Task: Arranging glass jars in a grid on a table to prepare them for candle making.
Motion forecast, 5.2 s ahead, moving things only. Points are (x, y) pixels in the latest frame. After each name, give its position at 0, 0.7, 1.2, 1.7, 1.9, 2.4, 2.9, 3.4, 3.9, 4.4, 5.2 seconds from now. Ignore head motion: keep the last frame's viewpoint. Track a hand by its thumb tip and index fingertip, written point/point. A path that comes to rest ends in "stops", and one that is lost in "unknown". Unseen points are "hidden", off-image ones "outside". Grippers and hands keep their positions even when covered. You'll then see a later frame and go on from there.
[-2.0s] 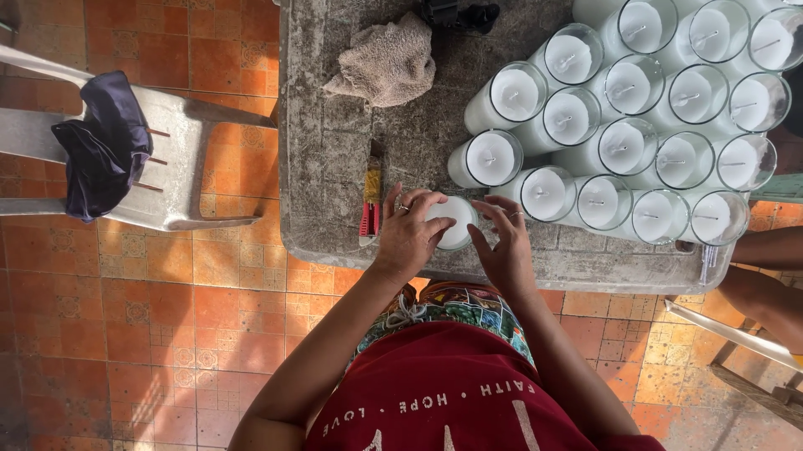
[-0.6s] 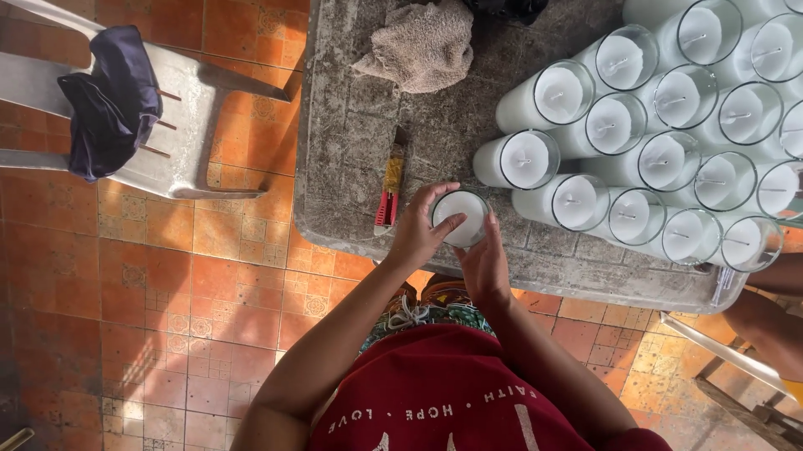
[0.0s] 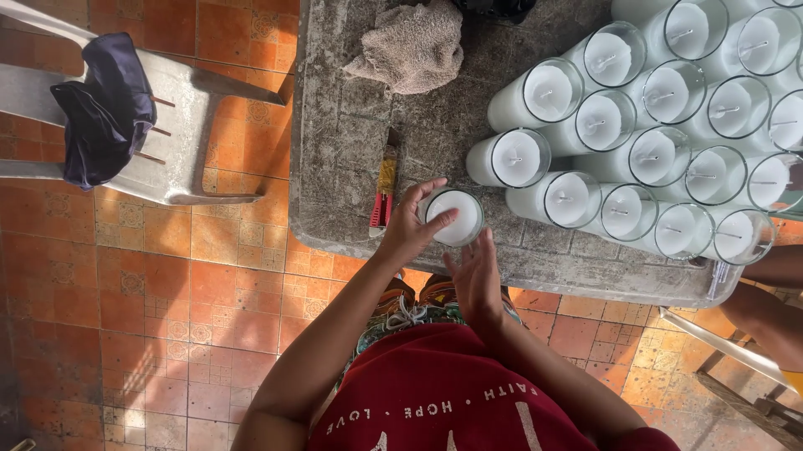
left hand: (456, 211)/(445, 181) (422, 220)/(422, 206) (418, 241)/(418, 229) (432, 227)/(421, 208) (441, 226)/(419, 209) (445, 225)/(420, 209) (412, 212)/(419, 210) (414, 214)/(420, 210) (417, 241)/(404, 200) (381, 267)/(389, 283) (681, 6)/(671, 2)
right hand: (489, 228)/(478, 217) (519, 231)/(497, 214) (513, 208)/(479, 187) (488, 215)/(459, 194) (488, 215)/(458, 195) (485, 215)/(459, 195) (445, 225)/(457, 194) (446, 224)/(457, 196) (453, 268)/(450, 226) (320, 412)/(322, 338) outside

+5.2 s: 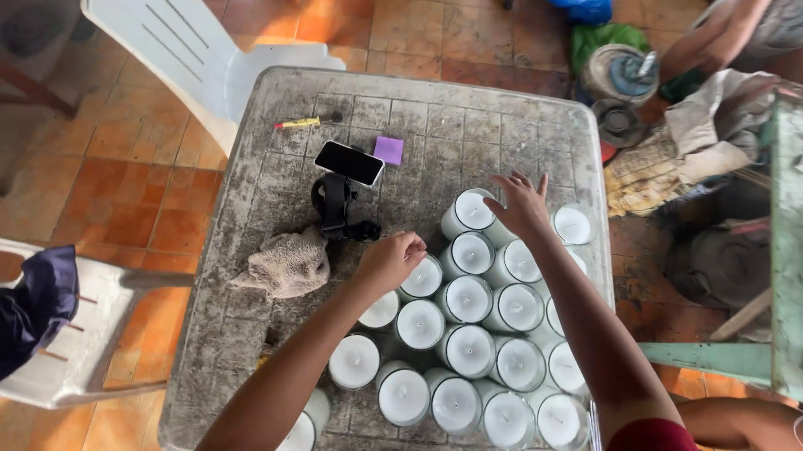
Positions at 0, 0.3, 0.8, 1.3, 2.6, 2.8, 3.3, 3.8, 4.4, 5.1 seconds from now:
white candle in glass jar: (379, 309) (379, 309) (379, 309) (379, 309) (379, 309) (375, 304) (418, 315) stops
white candle in glass jar: (420, 276) (418, 274) (423, 255) (435, 218) (429, 223) stops
white candle in glass jar: (420, 324) (420, 324) (420, 324) (420, 324) (425, 270) stops
white candle in glass jar: (403, 395) (403, 395) (403, 395) (403, 395) (403, 395) (403, 395) (403, 395) (403, 395) (403, 390) (412, 367)
left hand: (421, 256)/(419, 252) (417, 253)/(419, 241) (411, 233)/(415, 231) (425, 212)/(418, 204) (419, 250)/(401, 242) (382, 285)/(375, 268) (397, 302)/(405, 290) (357, 347)/(358, 323) (330, 364)/(346, 344) (273, 392)/(290, 348)
right hand: (486, 200)/(491, 180) (471, 192)/(476, 190) (485, 194)/(487, 192) (480, 207)/(484, 183) (427, 350)/(443, 312) (422, 368)/(435, 324) (400, 423)/(424, 357) (386, 425)/(410, 360) (389, 426)/(417, 358) (379, 417)/(420, 365)

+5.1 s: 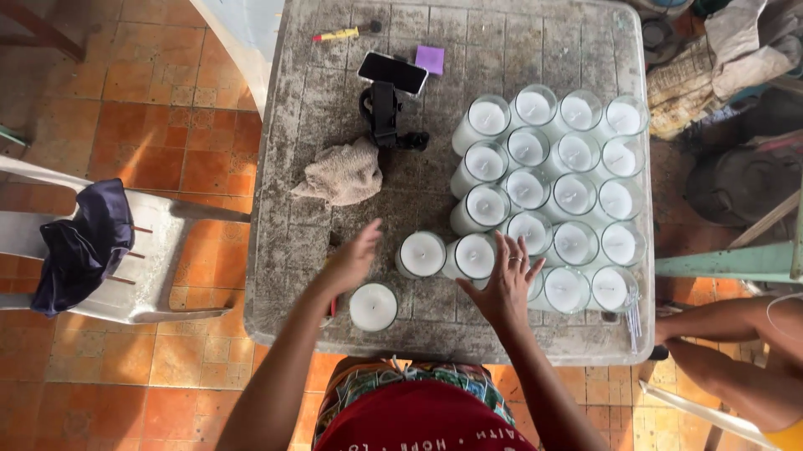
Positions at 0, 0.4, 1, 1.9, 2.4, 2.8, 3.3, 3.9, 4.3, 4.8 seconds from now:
white candle in glass jar: (373, 307) (373, 310) outside hidden (428, 334) (433, 319) (429, 311) (429, 311) (429, 311) (417, 327)
left hand: (370, 259)/(377, 225) (384, 333)/(358, 286) unknown
right hand: (459, 285)/(498, 234) (389, 358)/(403, 312) outside/(151, 287) unknown

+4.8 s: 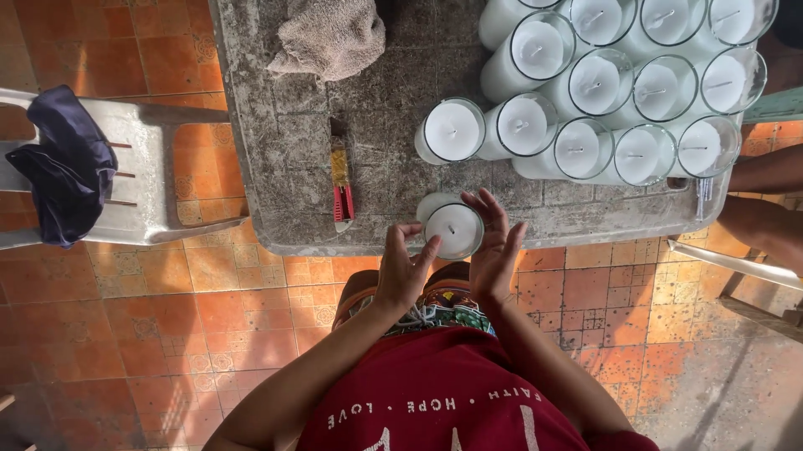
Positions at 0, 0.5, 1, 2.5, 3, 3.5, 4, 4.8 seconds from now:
white candle in glass jar: (452, 229) (453, 225) (452, 225) (453, 225) (453, 193) (456, 123) (468, 92) (468, 89)
white candle in glass jar: (450, 132) (450, 132) (450, 132) (450, 132) (450, 132) (460, 57) (472, 24) (476, 18)
left hand: (436, 236)/(419, 223) (440, 227)/(432, 197) (448, 231)/(432, 199) (450, 252)/(430, 194) (455, 224)/(417, 154) (471, 153)/(423, 76) (474, 131)/(437, 64) (523, 107)/(534, 84)
right hand: (529, 228)/(483, 188) (462, 222)/(474, 194) (453, 218)/(468, 193) (542, 233)/(520, 218) (531, 241)/(514, 227) (561, 200)/(541, 190) (546, 183)/(532, 176) (541, 119)/(512, 152)

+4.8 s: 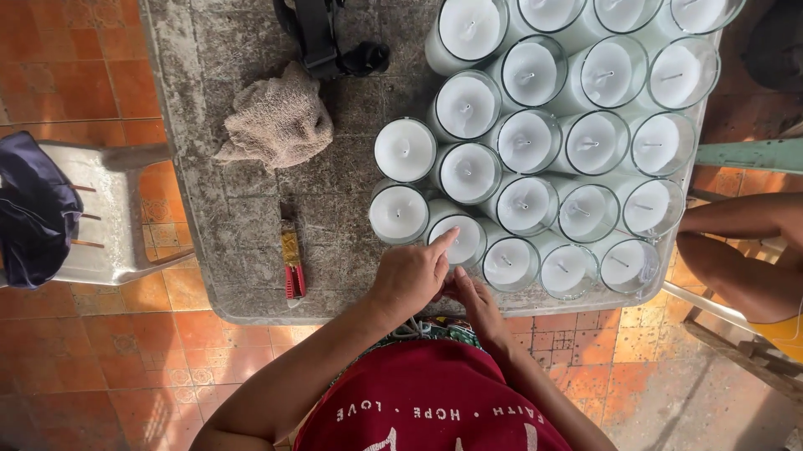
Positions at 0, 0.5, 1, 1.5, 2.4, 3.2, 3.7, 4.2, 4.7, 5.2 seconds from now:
left hand: (441, 253)/(455, 227) (442, 250)/(459, 231) (484, 270)/(505, 250) (514, 279)/(530, 258) (586, 279)/(608, 266) (630, 261)/(647, 254) (661, 206)/(674, 195) (613, 192)/(630, 180) (592, 222)/(610, 211) (576, 198)/(598, 179)
right hand: (458, 265)/(432, 289) (456, 263)/(432, 285) (471, 297)/(455, 295) (501, 307)/(484, 310) (637, 304)/(597, 329) (659, 263)/(662, 241) (691, 228)/(686, 202) (702, 231)/(690, 201) (695, 235)/(688, 204) (666, 242)/(665, 209)

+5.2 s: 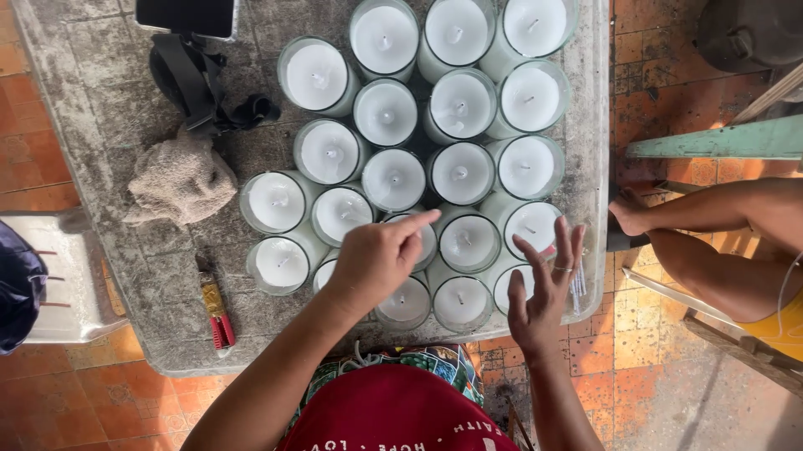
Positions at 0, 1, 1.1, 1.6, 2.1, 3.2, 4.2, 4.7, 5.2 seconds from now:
left hand: (414, 237)/(438, 214) (337, 210)/(352, 183) (346, 201)/(363, 174) (333, 169)/(353, 139) (272, 180)/(290, 157) (270, 189)/(289, 170) (276, 203)/(289, 183) (314, 231)/(332, 209) (293, 208)/(315, 182)
right hand: (517, 271)/(510, 238) (423, 259)/(414, 216) (427, 244)/(414, 203) (399, 206)/(379, 173) (390, 193)/(384, 166) (378, 184)/(385, 161) (511, 195)/(507, 186) (477, 216)/(470, 205) (398, 220)/(393, 207)

